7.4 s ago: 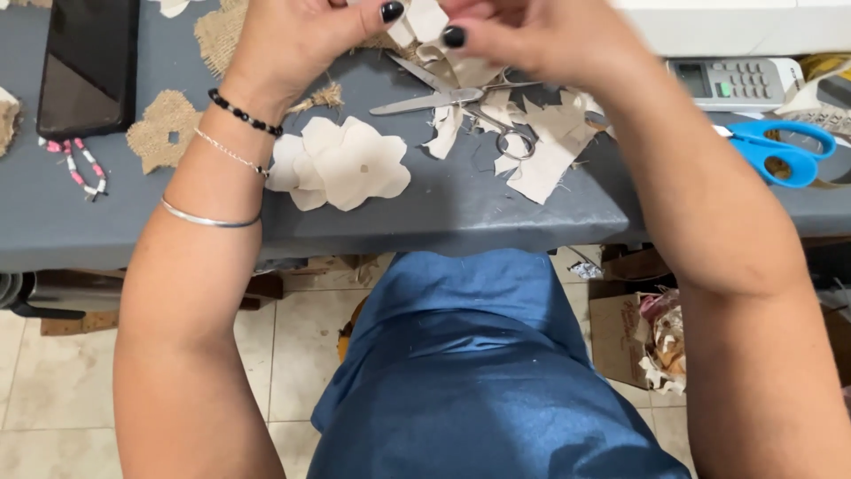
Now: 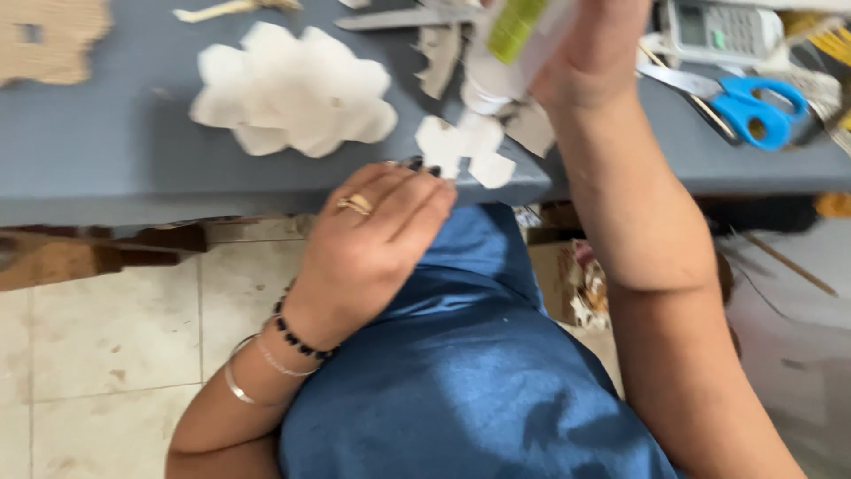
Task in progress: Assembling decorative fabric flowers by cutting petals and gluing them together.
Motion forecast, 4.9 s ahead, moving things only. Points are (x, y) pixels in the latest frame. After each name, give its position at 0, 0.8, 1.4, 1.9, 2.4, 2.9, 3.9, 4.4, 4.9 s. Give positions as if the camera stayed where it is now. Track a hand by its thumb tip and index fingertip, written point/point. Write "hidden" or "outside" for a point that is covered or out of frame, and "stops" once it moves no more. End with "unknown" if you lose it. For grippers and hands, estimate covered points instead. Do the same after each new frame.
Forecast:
clear silicone glue bottle: (516, 43) (560, 3) (559, 3) (554, 54) (533, 80) (552, 74) (565, 53) stops
right hand: (714, 21)/outside outside outside (695, 30)/outside (578, 148)/(506, 50) (620, 125)/(522, 51) (625, 103)/(536, 20) (611, 99)/outside (609, 107)/(536, 16)

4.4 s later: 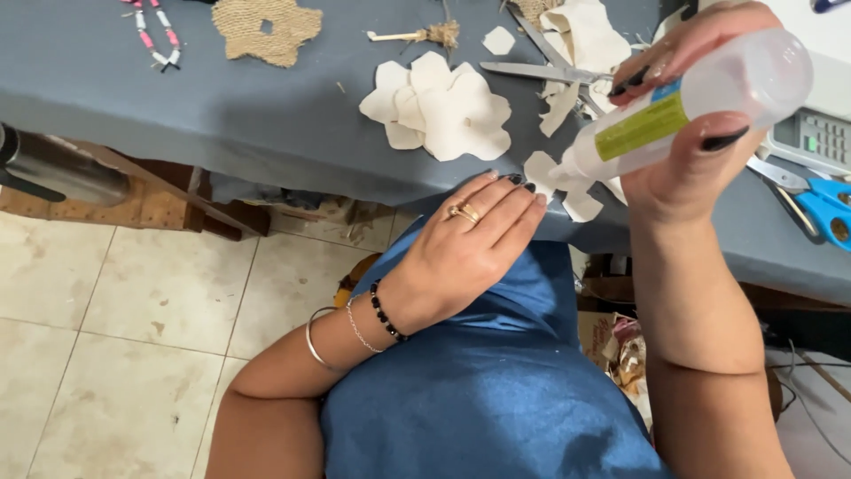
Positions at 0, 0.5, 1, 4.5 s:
clear silicone glue bottle: (682, 108) (683, 109) (650, 135) hidden
right hand: (725, 145)/(670, 66) (719, 153)/(659, 82) (684, 182)/(666, 95) unknown

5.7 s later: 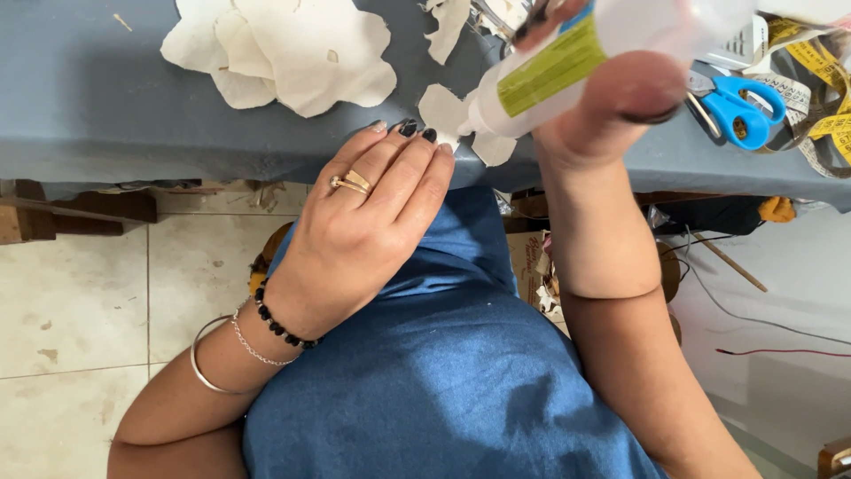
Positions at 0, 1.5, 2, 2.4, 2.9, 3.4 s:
clear silicone glue bottle: (585, 56) (556, 67) (568, 55) (540, 43) (562, 43) (624, 59)
right hand: (659, 106)/(585, 15) (588, 139)/(550, 15) (640, 96)/(554, 7) (462, 79)/(507, 27) (507, 93)/(536, 18) (569, 96)/(590, 11)

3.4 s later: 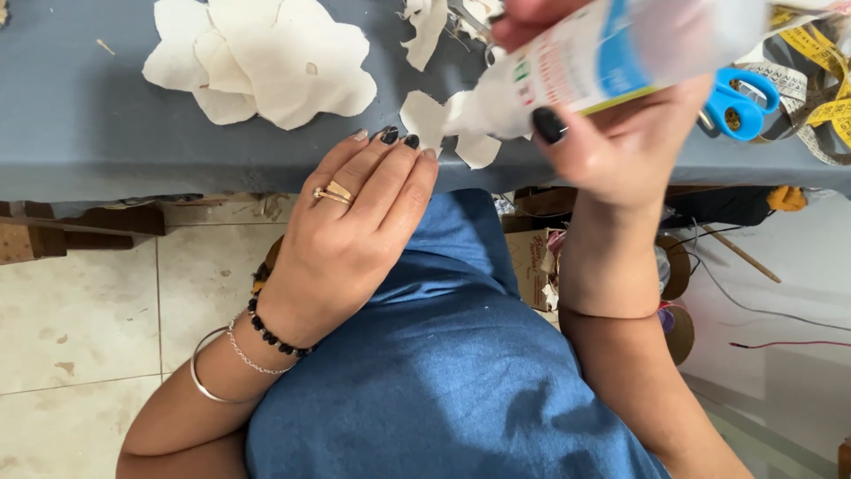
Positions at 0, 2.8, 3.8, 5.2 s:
clear silicone glue bottle: (592, 60) hidden (528, 59) (536, 53)
left hand: (411, 166)/(429, 162) (417, 163)/(427, 162) (429, 166)/(433, 163) (429, 170)/(433, 163)

